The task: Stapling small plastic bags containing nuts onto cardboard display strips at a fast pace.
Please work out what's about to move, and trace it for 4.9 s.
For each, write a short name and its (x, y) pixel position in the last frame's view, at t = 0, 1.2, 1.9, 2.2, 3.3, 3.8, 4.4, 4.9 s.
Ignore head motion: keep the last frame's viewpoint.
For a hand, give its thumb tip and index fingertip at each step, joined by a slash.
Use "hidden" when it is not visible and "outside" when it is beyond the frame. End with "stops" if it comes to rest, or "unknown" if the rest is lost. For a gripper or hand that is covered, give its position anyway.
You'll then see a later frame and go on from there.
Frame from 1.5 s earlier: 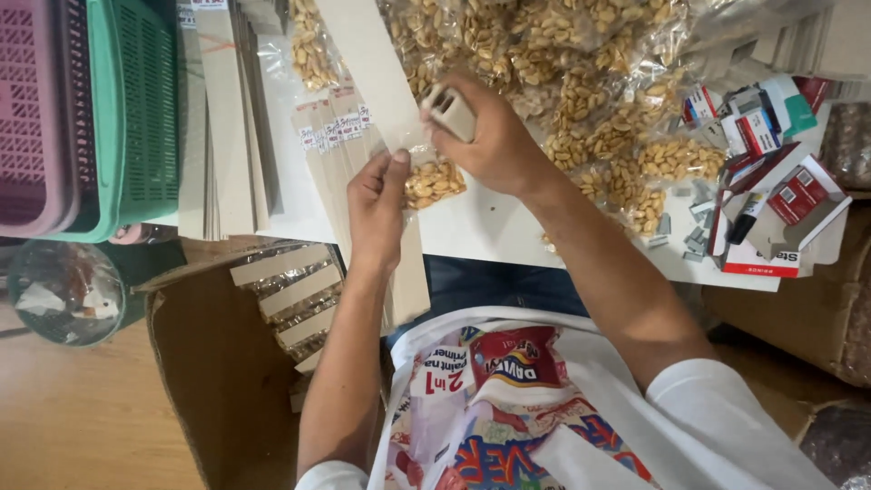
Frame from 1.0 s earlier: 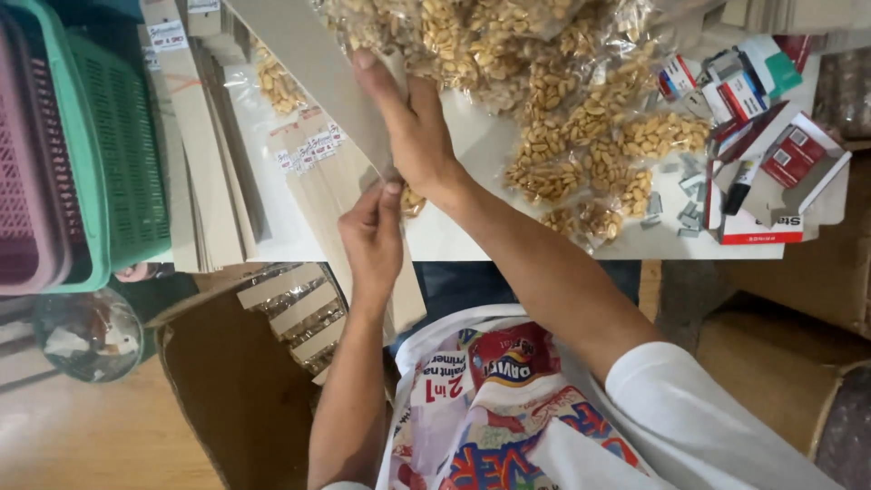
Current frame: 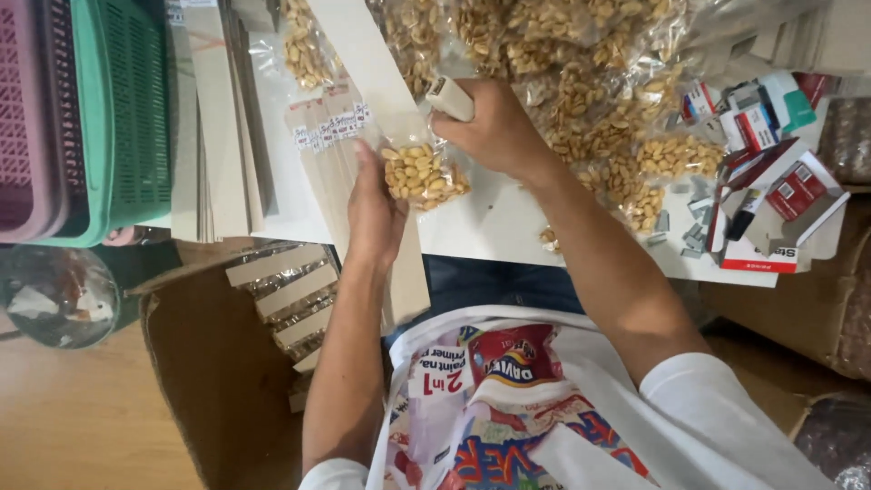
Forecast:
beige stapler: (450, 99) (435, 91) (411, 24) (408, 26) (400, 33) (416, 82) (505, 46) (508, 82)
labelled cardboard strip: (357, 48) (334, 53) (358, 47) (325, 56) (320, 78) (362, 86) (441, 75) (447, 73)
small bag of nuts: (444, 188) (432, 187) (432, 180) (428, 191) (429, 197) (441, 211) (481, 202) (500, 220)
left hand: (366, 147)/(407, 137) (358, 138)/(391, 129) (397, 147)/(413, 149) (366, 133)/(355, 134) (356, 145)/(366, 171) (362, 134)/(389, 125) (443, 145)/(454, 162) (420, 119)/(451, 112)
right hand: (433, 120)/(450, 128) (413, 114)/(410, 87) (389, 2)/outside outside (419, 26)/outside (395, 104)/(407, 67) (491, 30)/(473, 28) (481, 110)/(488, 61)

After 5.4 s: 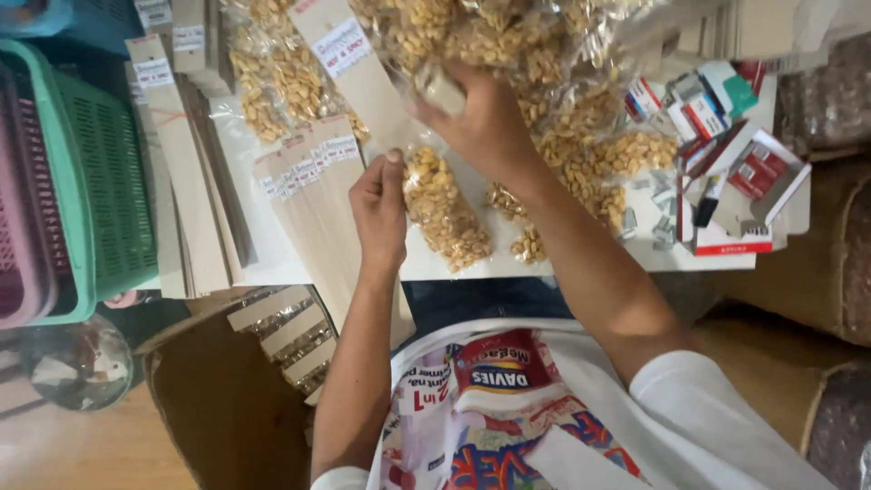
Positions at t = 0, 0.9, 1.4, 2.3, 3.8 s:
beige stapler: (441, 90) (516, 81) (425, 52) (431, 229) (392, 85)
labelled cardboard strip: (391, 125) (397, 126) (399, 138) (393, 152) (396, 165)
small bag of nuts: (465, 249) (475, 244) (478, 251) (476, 255) (474, 265)
small bag of nuts: hidden (505, 110) (430, 174) hidden hidden
left hand: (395, 156)/(392, 197) (386, 153)/(384, 137) (394, 161)/(401, 195) (375, 150)/(401, 156) (359, 150)/(383, 152)
right hand: (419, 108)/(419, 83) (463, 93)/(471, 107) (396, 51)/(394, 95) (399, 208)/(410, 200) (367, 105)/(367, 84)

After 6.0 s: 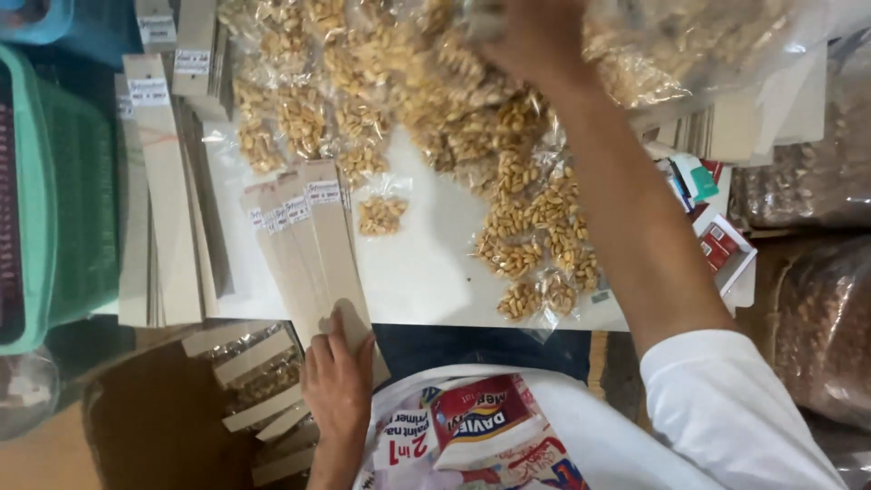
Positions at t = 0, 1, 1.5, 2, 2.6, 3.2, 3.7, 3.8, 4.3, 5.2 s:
beige stapler: (483, 20) (459, 175) (417, 203) (401, 141) (398, 238) (387, 147) (378, 166) (373, 238) (399, 170) (422, 200)
labelled cardboard strip: (338, 265) (171, 175) (320, 125) (304, 115) (264, 128) (285, 120) (240, 131) (260, 132) (289, 132) (335, 129)
small bag of nuts: (381, 211) (381, 211) (394, 253) (381, 235) (364, 246) (369, 236) (358, 241) (361, 242) (378, 243) (406, 257)
small bag of nuts: hidden hidden hidden hidden (381, 178) (370, 226) (354, 234) hidden hidden hidden
small bag of nuts: hidden hidden hidden hidden hidden hidden hidden (357, 181) (368, 240) (397, 251)
left hand: (374, 335)/(339, 313) (324, 325)/(321, 322) (360, 237)/(376, 223) (359, 229)/(346, 240) (334, 219)/(337, 233) (345, 223)/(365, 233) (324, 239)/(304, 228) (325, 230)/(314, 218) (332, 231)/(354, 247) (360, 221)/(371, 204)
right hand: (461, 51)/(477, 20) (439, 195)/(449, 176) (392, 235)/(391, 192) (387, 133)/(376, 175) (389, 195)/(393, 195) (355, 149)/(349, 152) (398, 146)/(390, 150) (371, 189)/(370, 192) (379, 178)/(370, 189) (403, 222)/(405, 204)

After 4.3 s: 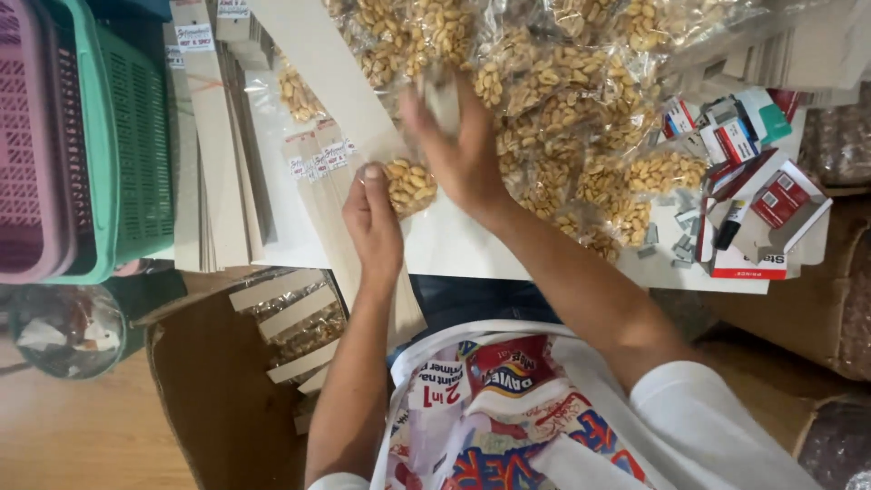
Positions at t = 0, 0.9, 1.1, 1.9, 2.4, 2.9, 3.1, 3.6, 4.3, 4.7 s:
beige stapler: (440, 99) (462, 138) (441, 130) (497, 48) (412, 120) (389, 94) (401, 96) (407, 126) (437, 145) (445, 128)
labelled cardboard strip: (327, 71) (371, 73) (372, 77) (329, 94) (356, 94) (351, 104) (320, 124) (345, 111) (337, 131) (338, 129)
small bag of nuts: (414, 195) (440, 212) (442, 222) (430, 227) (436, 230) (427, 230) (428, 232) (436, 241) (440, 244) (440, 249)
small bag of nuts: (406, 181) (434, 198) hidden hidden hidden hidden hidden hidden hidden hidden
small bag of nuts: hidden (465, 169) (435, 195) (413, 202) hidden hidden hidden hidden hidden hidden
left hand: (371, 171)/(392, 189) (397, 164)/(407, 151) (399, 170)/(424, 167) (380, 179)/(371, 166) (387, 173)/(405, 187) (381, 192)/(404, 204) (362, 186)/(353, 185) (373, 170)/(394, 169) (362, 187)/(378, 221) (363, 179)/(366, 179)
right hand: (419, 108)/(409, 121) (442, 161)/(444, 143) (424, 151)/(429, 121) (484, 54)/(495, 49) (398, 137)/(404, 109) (362, 94)/(360, 111) (410, 103)/(409, 78) (381, 139)/(388, 120) (437, 156)/(415, 130) (419, 166)/(417, 124)

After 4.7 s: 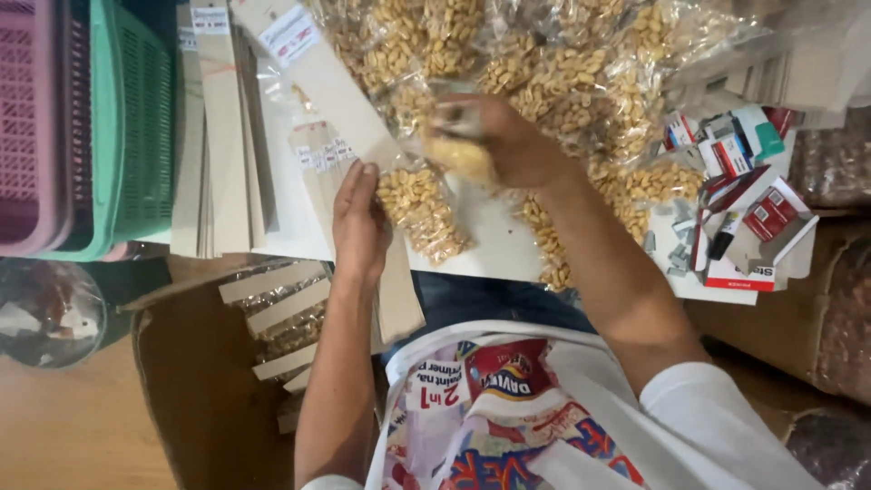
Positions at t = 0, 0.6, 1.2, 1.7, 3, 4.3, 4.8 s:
beige stapler: (459, 120) (402, 67) (474, 87) (422, 57) (401, 168) (468, 98) (461, 39)
labelled cardboard strip: (351, 116) (370, 126) (351, 135) (369, 126) (388, 144) (414, 133) (427, 142)
small bag of nuts: (444, 242) (445, 244) (450, 249) (452, 249) (473, 258) (481, 257) (488, 255)
small bag of nuts: (460, 157) (412, 198) hidden hidden hidden hidden hidden
small bag of nuts: hidden hidden (402, 135) (405, 168) hidden hidden hidden
small bag of nuts: hidden hidden hidden hidden hidden (454, 137) (437, 162)
left hand: (373, 166)/(374, 168) (383, 180)/(400, 203) (355, 166)/(343, 155) (372, 157)/(390, 164) (384, 178)/(387, 153) (388, 140)/(407, 133) (406, 148)/(404, 192)
right hand: (432, 156)/(431, 115) (386, 57)/(385, 104) (431, 106)/(430, 110) (392, 76)/(389, 73) (417, 141)/(412, 133) (441, 122)/(454, 79) (443, 29)/(417, 70)

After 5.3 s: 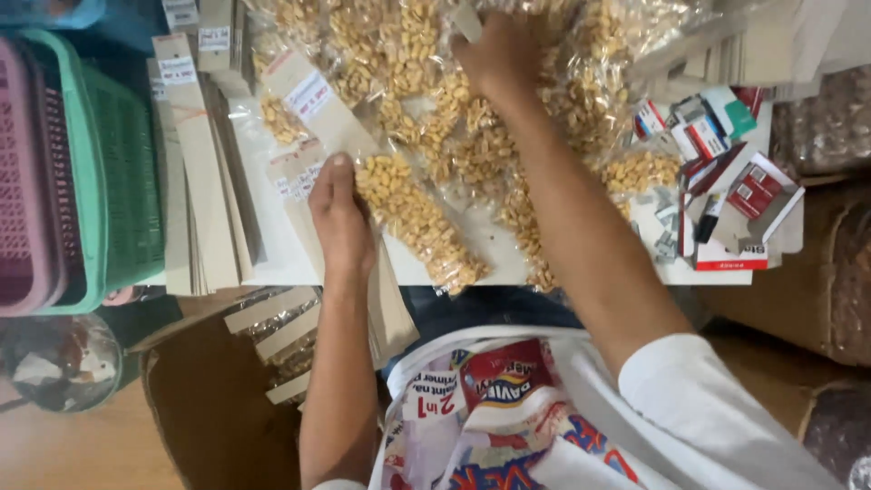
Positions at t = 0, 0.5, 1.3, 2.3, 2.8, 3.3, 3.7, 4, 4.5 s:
beige stapler: (467, 22) (386, 82) (442, 82) (453, 153) (452, 91) (450, 38) (424, 86) (473, 92) (459, 130)
labelled cardboard strip: (369, 167) (379, 161) (346, 241) hidden hidden hidden hidden hidden hidden
labelled cardboard strip: hidden hidden hidden (371, 233) (371, 233) (363, 240) (312, 216) (316, 83) (360, 59)
small bag of nuts: hidden hidden hidden (401, 180) (404, 185) (404, 185) (404, 185) (404, 185) (428, 184)
left hand: (340, 158)/(352, 186) (321, 152)/(363, 132) (314, 259)/(346, 244) unknown
right hand: (445, 31)/(459, 20) (371, 108)/(370, 83) (418, 97)/(422, 127) (423, 169)/(453, 179) unknown

